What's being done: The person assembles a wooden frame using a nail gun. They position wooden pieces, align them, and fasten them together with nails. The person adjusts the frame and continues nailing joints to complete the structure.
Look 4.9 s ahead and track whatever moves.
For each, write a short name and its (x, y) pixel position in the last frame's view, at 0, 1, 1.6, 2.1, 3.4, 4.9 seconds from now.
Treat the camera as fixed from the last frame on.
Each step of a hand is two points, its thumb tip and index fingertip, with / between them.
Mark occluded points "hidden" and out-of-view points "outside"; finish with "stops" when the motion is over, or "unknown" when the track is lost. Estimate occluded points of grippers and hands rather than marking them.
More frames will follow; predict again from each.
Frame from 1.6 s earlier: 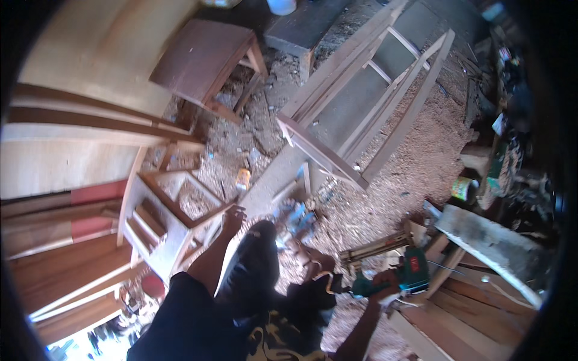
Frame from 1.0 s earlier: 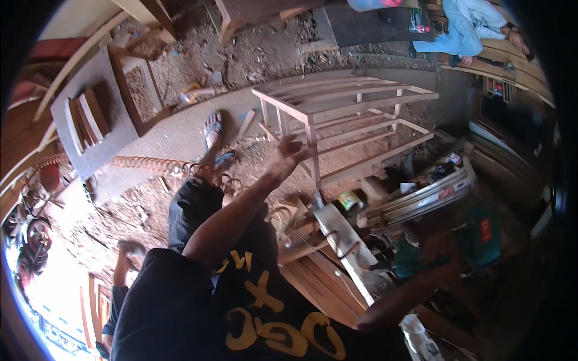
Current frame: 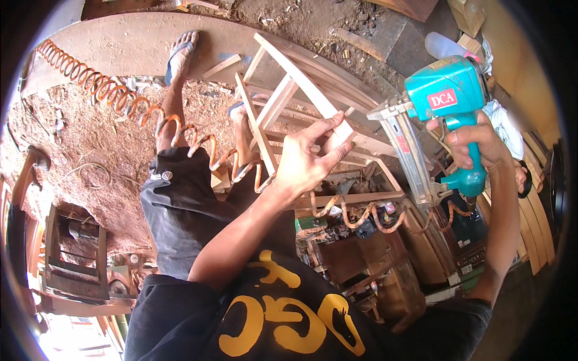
teal pneumatic nail gun: (443, 117) (432, 111) (439, 112) (437, 105) (428, 102) (426, 193)
orange coiled air hose: (194, 140) (200, 138) (199, 140) (203, 138) (191, 137) (183, 140)
left hand: (347, 148)/(339, 116) (350, 157)/(348, 124) (356, 155)/(351, 119) (356, 155)/(353, 121) (354, 161)/(352, 125) (303, 182)/(292, 165)
right hand: (452, 139)/(434, 124) (448, 134)/(428, 120) (455, 133)/(434, 117) (458, 124)/(437, 118) (449, 120)/(427, 112) (431, 214)/(413, 192)

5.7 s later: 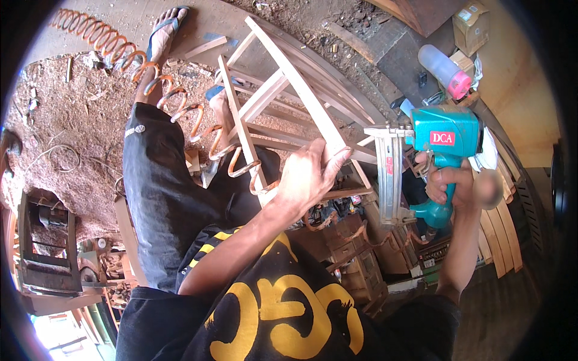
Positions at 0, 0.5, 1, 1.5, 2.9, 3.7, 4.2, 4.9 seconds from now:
teal pneumatic nail gun: (432, 153) (423, 126) (413, 115) (410, 113) (407, 110) (436, 102) (379, 219) (232, 232)
orange coiled air hose: (190, 117) (183, 132) (187, 144) (189, 143) (183, 152) (182, 150) (129, 147) (189, 179)
left hand: (348, 154)/(320, 162) (350, 154)/(327, 157) (350, 157)/(330, 152) (351, 158)/(321, 124) (321, 166)/(312, 156) (329, 165)/(308, 146) (215, 218)/(212, 197) (235, 24)/(262, 17)
right hand: (440, 174)/(423, 155) (438, 150)/(419, 136) (434, 137)/(413, 130) (429, 135)/(409, 128) (428, 132)/(407, 126) (451, 123)/(427, 107) (377, 233)/(368, 209) (193, 197)/(198, 187)

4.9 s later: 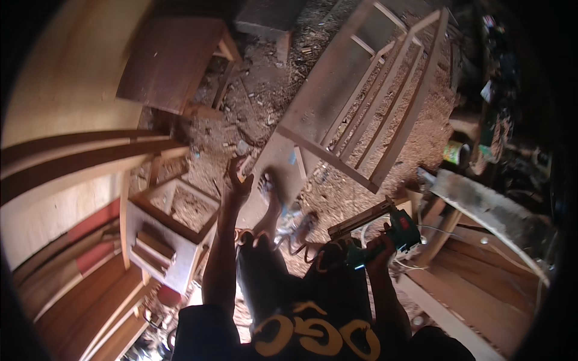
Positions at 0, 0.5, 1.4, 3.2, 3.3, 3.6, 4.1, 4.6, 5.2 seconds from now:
teal pneumatic nail gun: (387, 235) (347, 184) (327, 189) (327, 199) stops
light wooden slatted frame: (375, 99) (338, 89) (366, 76) (356, 73) (358, 74) (366, 69) (362, 75) (366, 71) (357, 61)
orange coiled air hose: (280, 244) (277, 187) (268, 205) stops
left hand: (248, 171)/(243, 156) (253, 117)/(273, 93) (312, 114)/(304, 111) (293, 110)/(285, 109) (297, 109)/(290, 103) (296, 111)/(290, 107) (304, 112)/(295, 113) (311, 165)/(307, 169) (377, 171)/(382, 163)
right hand: (383, 232)/(385, 221) (345, 178)/(345, 180) (321, 199)/(327, 195) (363, 172)/(365, 176) (391, 173)/(401, 165) (367, 168)/(394, 160) (370, 173)/(393, 168) (379, 172)/(399, 162) (381, 168)/(405, 155)

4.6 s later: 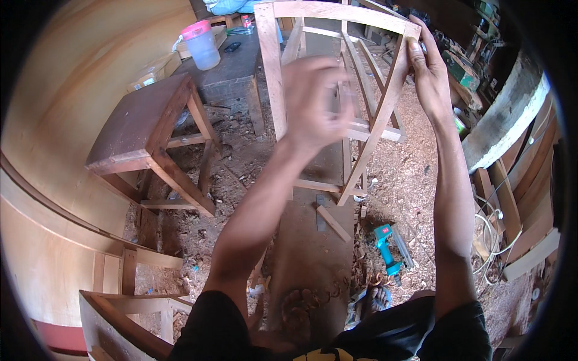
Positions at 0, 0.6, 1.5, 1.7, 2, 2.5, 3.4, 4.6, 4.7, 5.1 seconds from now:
teal pneumatic nail gun: (390, 247) (390, 247) (390, 247) (390, 247) (390, 247) (390, 242) (518, 132) outside outside outside
light wooden slatted frame: (339, 95) (347, 93) (334, 100) (332, 101) (332, 100) (354, 130) (336, 76) (320, 70) (317, 69) (314, 71)
orange coiled air hose: (316, 296) (316, 296) (316, 296) (316, 296) (316, 296) (316, 296) (498, 303) (410, 223) (411, 219) (411, 218)
left hand: (348, 89)/(345, 76) (414, 54)/(403, 21) (408, 41)/(410, 16) (409, 45)/(403, 18) (409, 49)/(404, 16) (397, 34)/(401, 7) (409, 61)/(410, 32) (418, 56)/(409, 29) (420, 60)/(409, 31) (417, 51)/(408, 35)
right hand: (413, 42)/(412, 19) (415, 60)/(415, 35) (361, 262)/(373, 243) (360, 256)/(371, 239) (361, 255)/(371, 239) (383, 247)/(388, 244) (528, 142)/(512, 128) outside outside outside

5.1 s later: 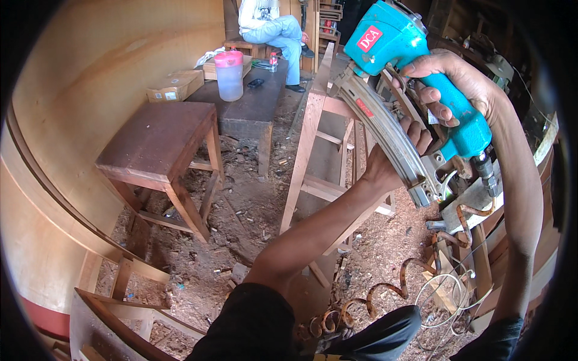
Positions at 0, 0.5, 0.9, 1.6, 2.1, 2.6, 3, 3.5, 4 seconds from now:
teal pneumatic nail gun: (406, 81) (407, 86) (477, 203) (408, 300) (414, 304) (415, 311) stops
light wooden slatted frame: (336, 152) (335, 155) (345, 159) (347, 177) (351, 173) (361, 185) (356, 179) stops
orange coiled air hose: (384, 293) (382, 298) (428, 302) (337, 327) outside outside outside outside outside
left hand: (423, 151)/(420, 138) (420, 153)/(422, 131) (414, 162)/(421, 135) (322, 105)/(326, 78) (315, 116)/(321, 83) (339, 136)/(351, 107) (382, 129)/(399, 115) (380, 129)/(402, 113) (388, 127)/(409, 114)
right hand: (405, 65)/(399, 82) (409, 69)/(405, 84) (493, 217)/(475, 189) (402, 311)/(401, 316) (405, 316)/(406, 310) (408, 321)/(407, 318) (404, 323)/(402, 323) (402, 321)/(402, 319) (401, 323)/(402, 317)

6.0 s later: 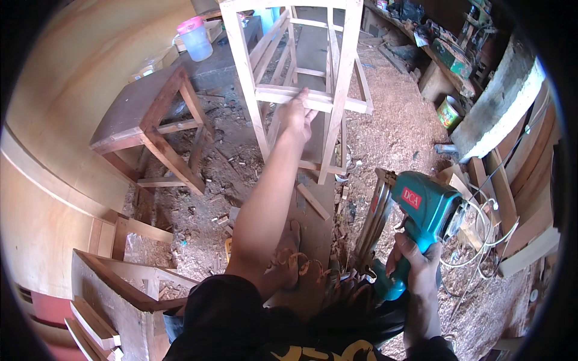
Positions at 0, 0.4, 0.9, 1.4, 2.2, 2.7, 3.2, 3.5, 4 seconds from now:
teal pneumatic nail gun: (414, 221) (407, 220) (400, 221) (394, 225) stops
left hand: (305, 88)/(304, 89) (306, 87)/(302, 85) (317, 86)/(315, 89) (317, 89)/(319, 89) (319, 112)/(330, 91) (318, 101)/(326, 91) (317, 101)/(323, 92) stops
right hand: (400, 238)/(399, 237) (394, 236)/(393, 236) (385, 242)/(390, 226) (378, 244)/(382, 233) (380, 244)/(383, 237) (378, 246)/(381, 236) (375, 245)/(379, 238) stops

